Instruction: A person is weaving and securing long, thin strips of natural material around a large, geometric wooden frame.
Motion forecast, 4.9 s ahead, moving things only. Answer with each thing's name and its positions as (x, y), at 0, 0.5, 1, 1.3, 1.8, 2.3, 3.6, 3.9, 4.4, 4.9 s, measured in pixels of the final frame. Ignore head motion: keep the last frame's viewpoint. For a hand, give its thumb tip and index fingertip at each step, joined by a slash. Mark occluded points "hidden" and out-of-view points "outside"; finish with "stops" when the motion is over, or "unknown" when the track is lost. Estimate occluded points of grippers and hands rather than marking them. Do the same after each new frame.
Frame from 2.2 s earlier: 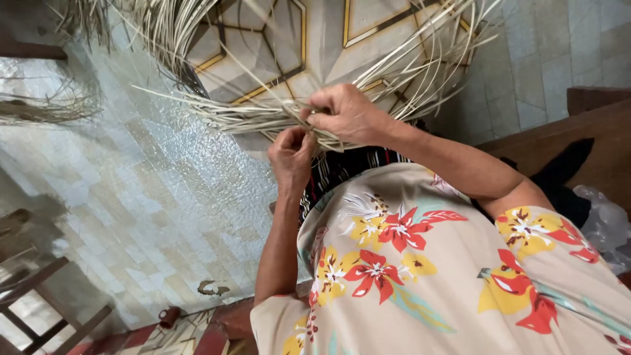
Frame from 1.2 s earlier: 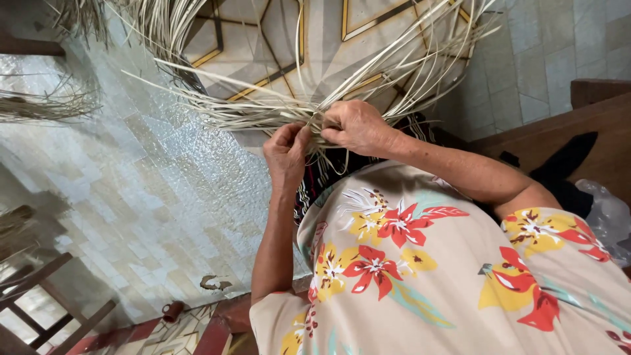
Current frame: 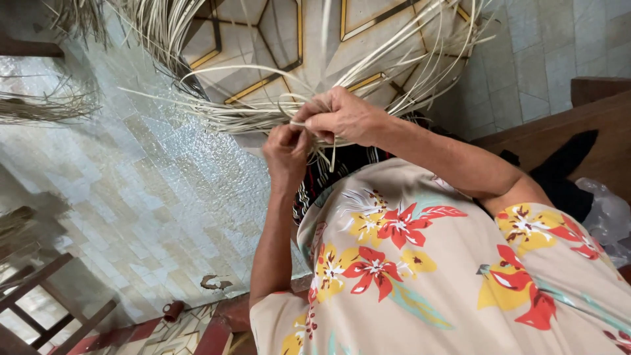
bundle of partly woven pale straw strips: (294, 112) (298, 114) (310, 117) (310, 115) (297, 116) (294, 113) (312, 113) (309, 111) (314, 115) (311, 117)
right hand: (310, 130)/(300, 131) (310, 139)/(313, 132) (329, 139)/(343, 137) (321, 138)/(330, 135) (319, 124)/(314, 126) (308, 125)/(310, 120) (323, 132)/(326, 130) (318, 128)/(318, 135) (324, 109)/(319, 100) (313, 113)/(329, 114)

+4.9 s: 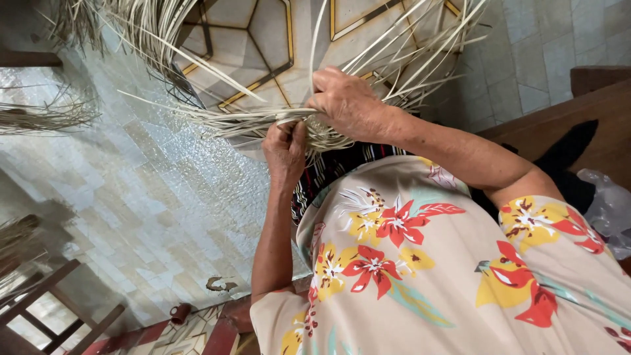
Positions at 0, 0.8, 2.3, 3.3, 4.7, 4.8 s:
bundle of partly woven pale straw strips: (304, 118) (309, 121) (282, 115) (303, 123) (297, 127) (299, 127)
left hand: (300, 123)/(300, 132) (301, 122)/(295, 130) (308, 125)/(301, 127) (312, 135)/(309, 146) (232, 84)/(237, 89) (182, 72)/(186, 74)
right hand: (306, 114)/(322, 114) (312, 177)/(304, 177) (294, 117)/(306, 119) (281, 119)/(279, 115) (341, 137)/(324, 113) (342, 136)/(325, 114)

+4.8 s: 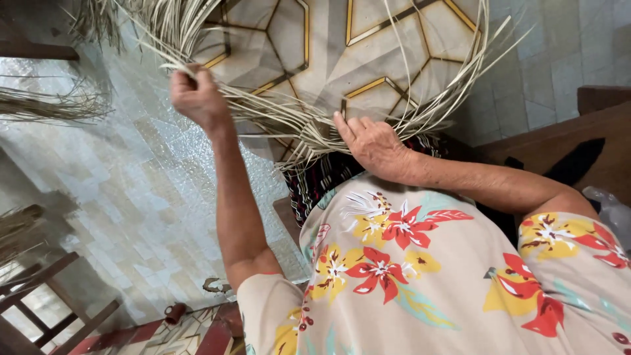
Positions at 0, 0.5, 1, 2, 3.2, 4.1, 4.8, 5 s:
bundle of partly woven pale straw strips: (310, 126) (307, 129) (302, 137) (322, 106) (308, 99) (311, 115) (304, 133) (313, 125)
left hand: (199, 66)/(203, 69) (328, 159)/(341, 162) (268, 129)/(275, 84) (315, 111)/(305, 119) (274, 129)/(292, 131) (223, 93)/(240, 88) (122, 100)/(137, 96) (158, 83)/(76, 113)
right hand: (351, 138)/(336, 115) (342, 150)/(339, 130) (340, 172)/(335, 155) (339, 152)/(356, 153) outside (377, 164)/(375, 161) (536, 167)/(534, 165) (515, 124)/(508, 120)

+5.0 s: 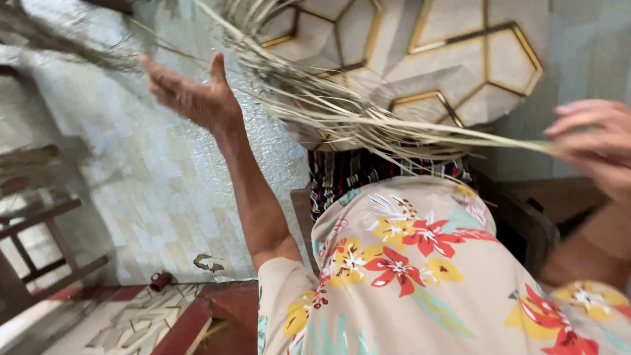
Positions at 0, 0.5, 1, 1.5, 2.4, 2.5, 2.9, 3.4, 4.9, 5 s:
bundle of partly woven pale straw strips: (355, 120) (342, 98) (359, 116) (359, 116) (372, 83) (371, 85) (366, 86) (367, 86) (367, 78) (366, 79)
left hand: (219, 49)/(141, 60) (357, 128)/(356, 123) (311, 177)/(314, 181) (346, 141)/(350, 147) (317, 21)/outside (324, 72)/(301, 53) (358, 105)/(355, 104) (355, 103)/(357, 107) (362, 94)/(364, 95) (362, 94)/(363, 96)
right hand: (561, 156)/(554, 151) (364, 121)/(366, 126) (421, 54)/(432, 59) (370, 158)/(388, 109) (393, 129)/(406, 86) (388, 131)/(397, 91) (378, 134)/(395, 81) (385, 117)/(390, 84) (377, 114)/(387, 114) (379, 114)/(384, 114)

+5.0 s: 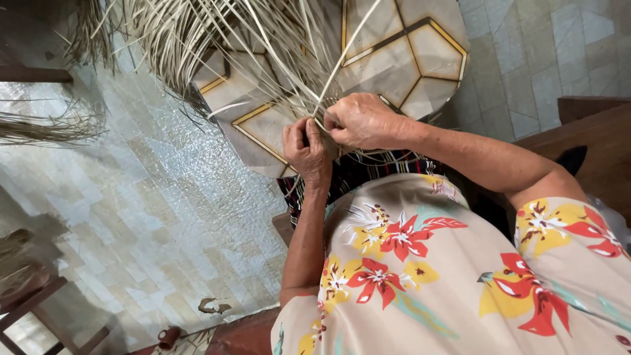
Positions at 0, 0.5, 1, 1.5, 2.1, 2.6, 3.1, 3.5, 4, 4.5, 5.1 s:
bundle of partly woven pale straw strips: (310, 103) (293, 90) (298, 101) (303, 100) (310, 98) (299, 94) (295, 97) (294, 95) (318, 96) (317, 98) (305, 87)
left hand: (309, 118)/(311, 119) (311, 123)/(311, 128) (312, 118)/(316, 123) (315, 113)/(313, 114) (315, 113)/(316, 114) (317, 116)/(315, 116) (311, 112)/(311, 124) (310, 110)/(310, 106) (316, 107)/(317, 104) (325, 111)/(323, 112) (325, 111)/(321, 118)
right hand: (330, 133)/(336, 131) (300, 135)/(284, 131) (317, 124)/(318, 116) (315, 123)/(332, 118) (329, 122)/(333, 122) (308, 125)/(302, 134) (306, 105)/(308, 107) (309, 115)/(312, 114) (338, 114)/(342, 111) (332, 120)/(338, 115) (311, 128)/(312, 133)

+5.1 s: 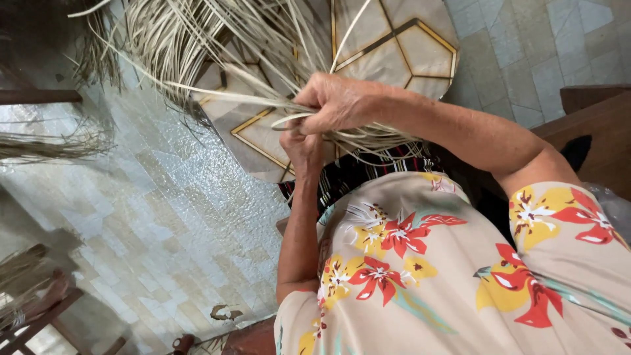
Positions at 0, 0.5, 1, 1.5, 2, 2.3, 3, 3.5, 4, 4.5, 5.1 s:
bundle of partly woven pale straw strips: (296, 95) (291, 97) (309, 97) (316, 102) (316, 97) (316, 100) (313, 101) (303, 96) (302, 100) (316, 104) (320, 109)
left hand: (319, 117)/(315, 123) (317, 117)/(316, 134) (321, 107)/(323, 112) (317, 110)/(318, 111) (316, 110)/(315, 111) (318, 113)/(316, 112) (317, 109)/(316, 109) (321, 111)/(325, 129) (313, 109)/(320, 116) stops
right hand: (302, 134)/(304, 138) (308, 105)/(310, 109) (331, 138)/(333, 128) (348, 118)/(348, 114) (322, 108)/(340, 103) (344, 114)/(343, 111) (321, 122)/(328, 120) (316, 119)/(309, 127) (321, 112)/(328, 102) (330, 123)/(335, 120) (352, 184)/(347, 178)

